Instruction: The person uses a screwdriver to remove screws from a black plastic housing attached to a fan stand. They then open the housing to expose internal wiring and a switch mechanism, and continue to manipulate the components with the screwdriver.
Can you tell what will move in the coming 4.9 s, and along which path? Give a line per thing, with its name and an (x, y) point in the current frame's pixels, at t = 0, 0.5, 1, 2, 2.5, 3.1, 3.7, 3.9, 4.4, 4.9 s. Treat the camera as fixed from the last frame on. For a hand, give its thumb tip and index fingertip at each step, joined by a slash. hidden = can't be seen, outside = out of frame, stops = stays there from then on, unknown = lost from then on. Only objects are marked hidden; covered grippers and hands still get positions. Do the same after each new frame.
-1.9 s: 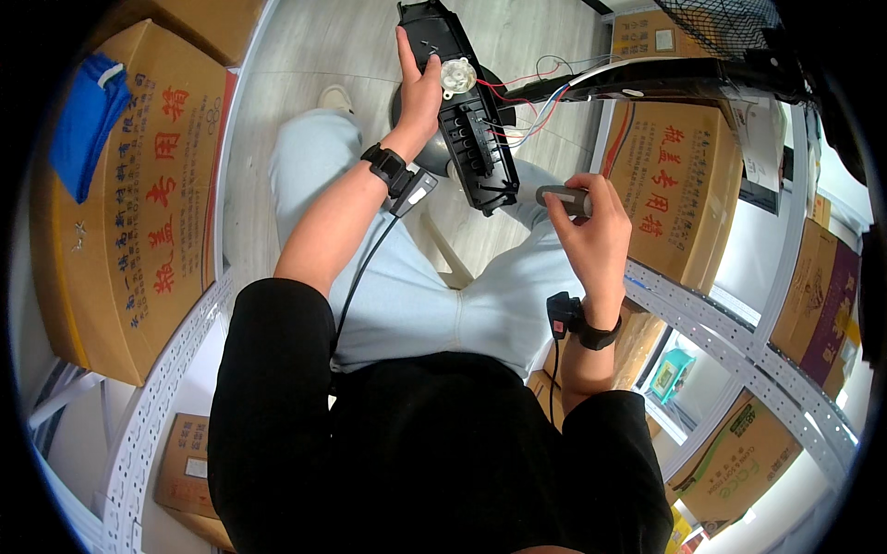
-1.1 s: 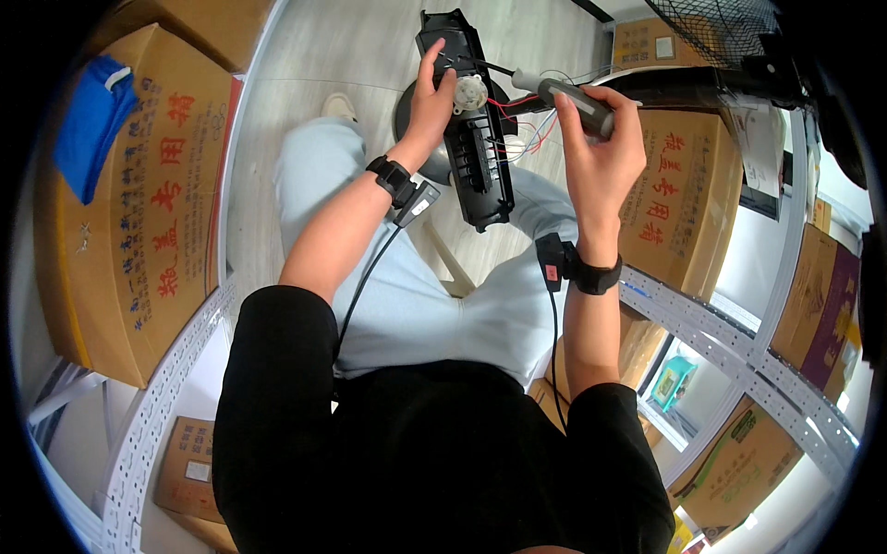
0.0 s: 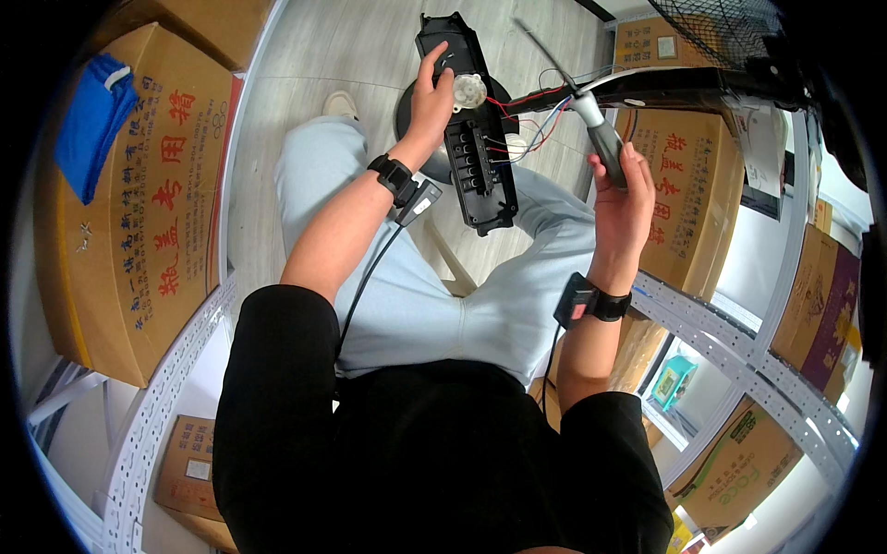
black plastic housing panel: (467, 125) (460, 114) (453, 110) (458, 111) (457, 113) (459, 113) (458, 114) (460, 114) (467, 118) (473, 123)
gray-handled screwdriver: (589, 111) (573, 165) (496, 146) (555, 166) (541, 165) (536, 163) (575, 171) (552, 152) (483, 113) (495, 102)
round white timer mechanism: (468, 91) (461, 82) (459, 76) (455, 76) (456, 78) (458, 79) (458, 81) (459, 84) (473, 91) (477, 97)
black push-button switch assembly: (470, 158) (472, 149) (468, 140) (530, 151) (527, 151) (527, 145) (534, 86) stops
left hand: (451, 71)/(447, 45) (447, 63)/(425, 35) (443, 61)/(420, 32) (439, 60)/(416, 34) (440, 61)/(417, 35) (442, 61)/(421, 35) (443, 62)/(421, 35) (446, 64)/(425, 36) (464, 73)/(448, 41) (471, 78)/(456, 46)
right hand: (630, 149)/(616, 143) (548, 185)/(546, 166) (483, 164)/(507, 156) (533, 168)/(550, 174) (519, 165)/(534, 170) (516, 164)/(530, 168) (551, 163)/(556, 159) (523, 147)/(531, 145) (459, 122)/(491, 93) (466, 109)/(492, 91)

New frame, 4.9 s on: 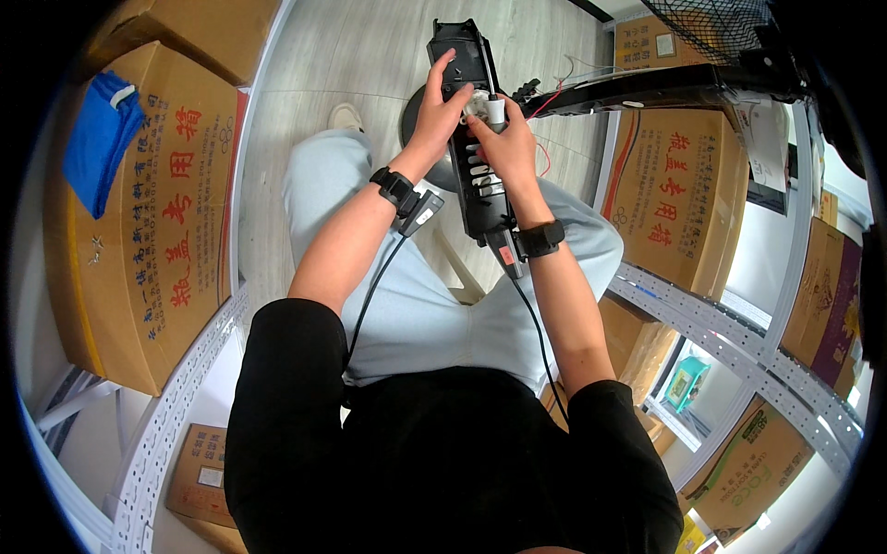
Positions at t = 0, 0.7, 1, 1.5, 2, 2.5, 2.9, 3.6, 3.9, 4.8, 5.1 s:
black plastic housing panel: (475, 133) (466, 125) (466, 125) (467, 124) (467, 125) (478, 115) stops
gray-handled screwdriver: (496, 111) (553, 131) (538, 143) (532, 152) (524, 185) (526, 183) (545, 173) (512, 146) (502, 135) (495, 94) (493, 95)
round white timer mechanism: (478, 107) (531, 120) (518, 133) (517, 147) hidden hidden hidden hidden hidden hidden hidden
left hand: (471, 88)/(455, 56) (448, 74)/(430, 46) (449, 74)/(431, 45) (445, 71)/(433, 46) (427, 63)/(424, 41) (442, 66)/(471, 71) (443, 66)/(467, 69) (450, 65)/(473, 70) (452, 66)/(475, 71) (460, 69)/(479, 77) (460, 70)/(479, 76)
right hand: (468, 120)/(493, 100) (521, 132)/(537, 114) (509, 149)/(528, 126) (509, 152)/(524, 131) (503, 187)/(507, 171) (506, 183)/(515, 169) (529, 194)/(540, 166) (516, 179)/(521, 146) (513, 182)/(518, 142) (498, 107)/(519, 87) (490, 108)/(509, 89)

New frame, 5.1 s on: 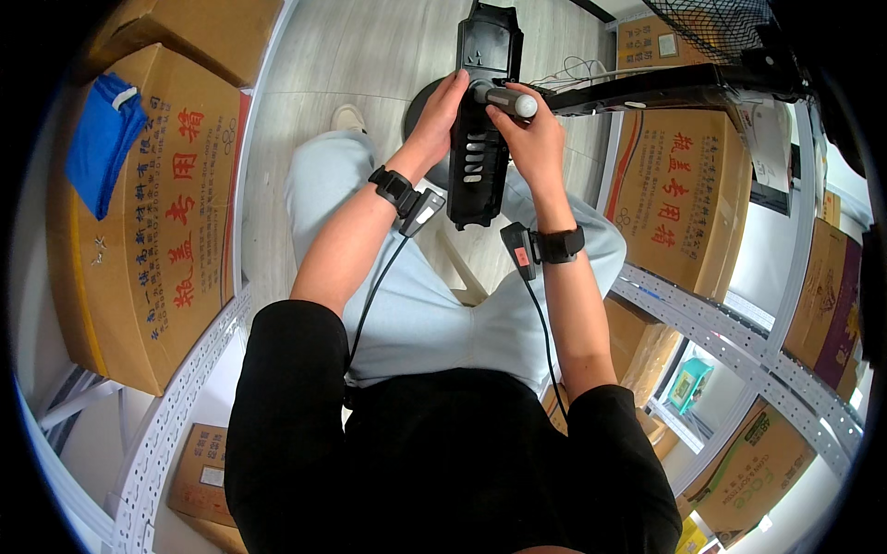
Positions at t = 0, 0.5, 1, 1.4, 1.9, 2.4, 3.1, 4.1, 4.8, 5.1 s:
gray-handled screwdriver: (493, 96) (551, 110) (531, 153) (518, 140) (511, 98) (528, 93) (511, 104) (559, 166) (523, 192) (505, 197)
left hand: (460, 71)/(480, 77) (452, 68)/(476, 74) (449, 67)/(474, 72) (448, 68)/(473, 76) (452, 67)/(481, 79) (459, 69)/(483, 78) (457, 70)/(476, 78) (443, 67)/(471, 74) stops
right hand: (490, 108)/(509, 90) (581, 115)/(587, 102) (541, 138)/(543, 106) (528, 132)/(512, 100) (500, 111)/(506, 94) (513, 99)/(511, 83) (488, 107)/(497, 88) (551, 162)/(527, 170) (510, 217)/(515, 209) (498, 223)/(508, 216)

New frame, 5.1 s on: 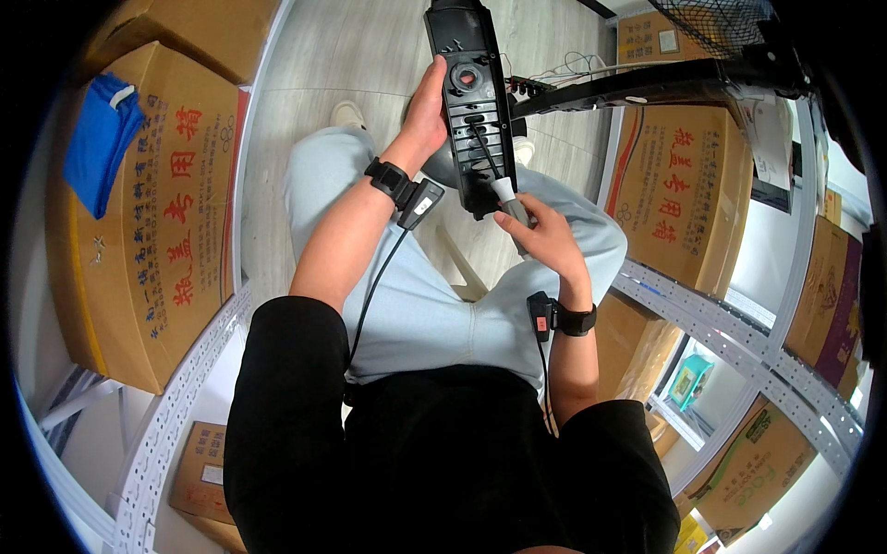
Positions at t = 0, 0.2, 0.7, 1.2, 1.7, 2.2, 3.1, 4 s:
gray-handled screwdriver: (504, 191) (503, 193) (504, 195) (504, 173) (486, 138) (503, 134) (500, 131) (513, 123)
right hand: (498, 217)/(508, 210) (498, 219)/(509, 210) (500, 218)/(513, 203) (516, 209)/(530, 182) (495, 157)/(513, 134) (513, 146)/(531, 122) (513, 148)/(536, 125) (520, 139)/(542, 115)

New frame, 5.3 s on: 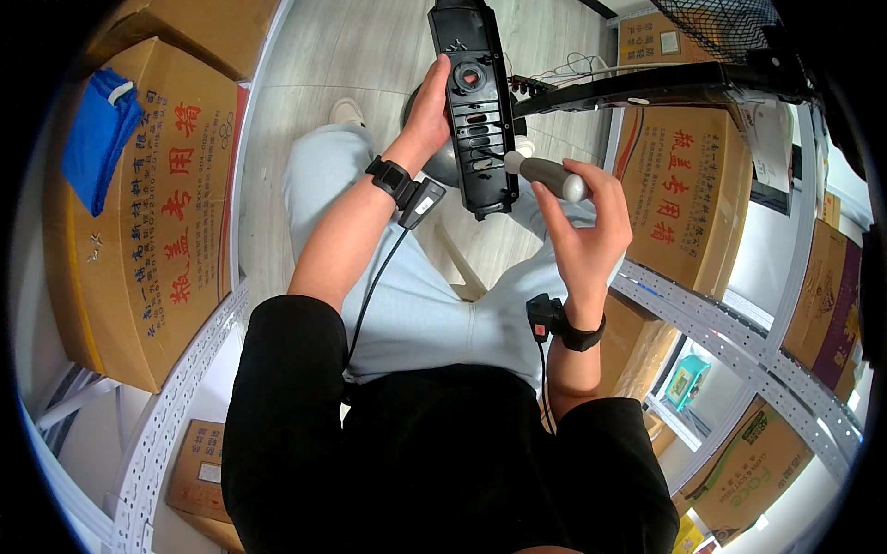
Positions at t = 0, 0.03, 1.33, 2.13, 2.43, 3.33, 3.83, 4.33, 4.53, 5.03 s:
gray-handled screwdriver: (525, 166) (525, 168) (546, 192) (517, 179) (500, 174) (495, 168) (528, 170) (532, 167) (513, 163) (491, 157)
right hand: (540, 187)/(567, 165) (541, 189)/(568, 167) (564, 210)/(591, 194) (533, 202)/(557, 183) (512, 194)/(532, 175) (500, 177)/(515, 158) (541, 179)/(562, 162) (545, 177)/(572, 162) (520, 170)/(547, 159) (496, 167)/(518, 146)

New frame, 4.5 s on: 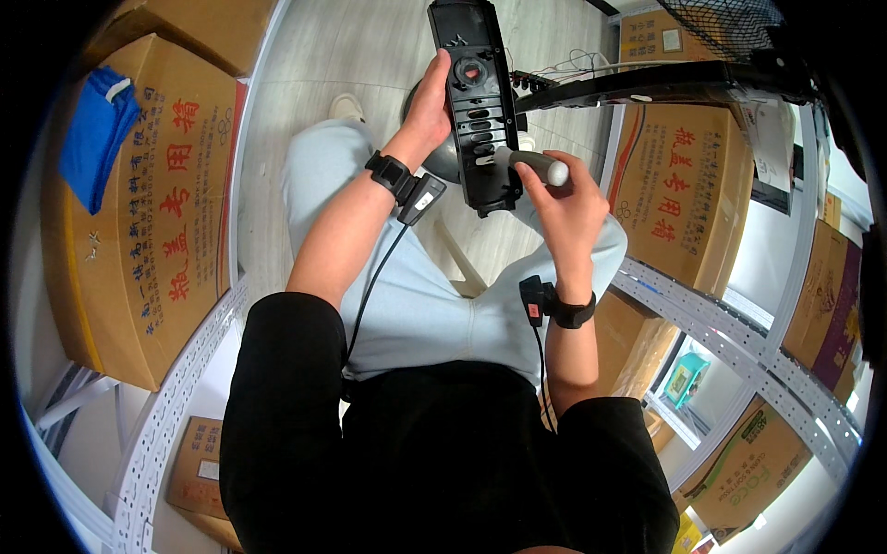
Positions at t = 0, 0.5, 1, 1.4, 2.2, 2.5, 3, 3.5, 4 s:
gray-handled screwdriver: (514, 159) (492, 153) (493, 151) (508, 151) (584, 172) (583, 169) (556, 157) (536, 158) (504, 150)
right hand: (521, 166)/(549, 155) (497, 163)/(519, 142) (497, 163)/(521, 135) (517, 161)/(535, 147) (624, 183)/(601, 167) (623, 178)/(599, 162) (590, 164)/(591, 155) (550, 168)/(567, 151) (507, 161)/(526, 142)

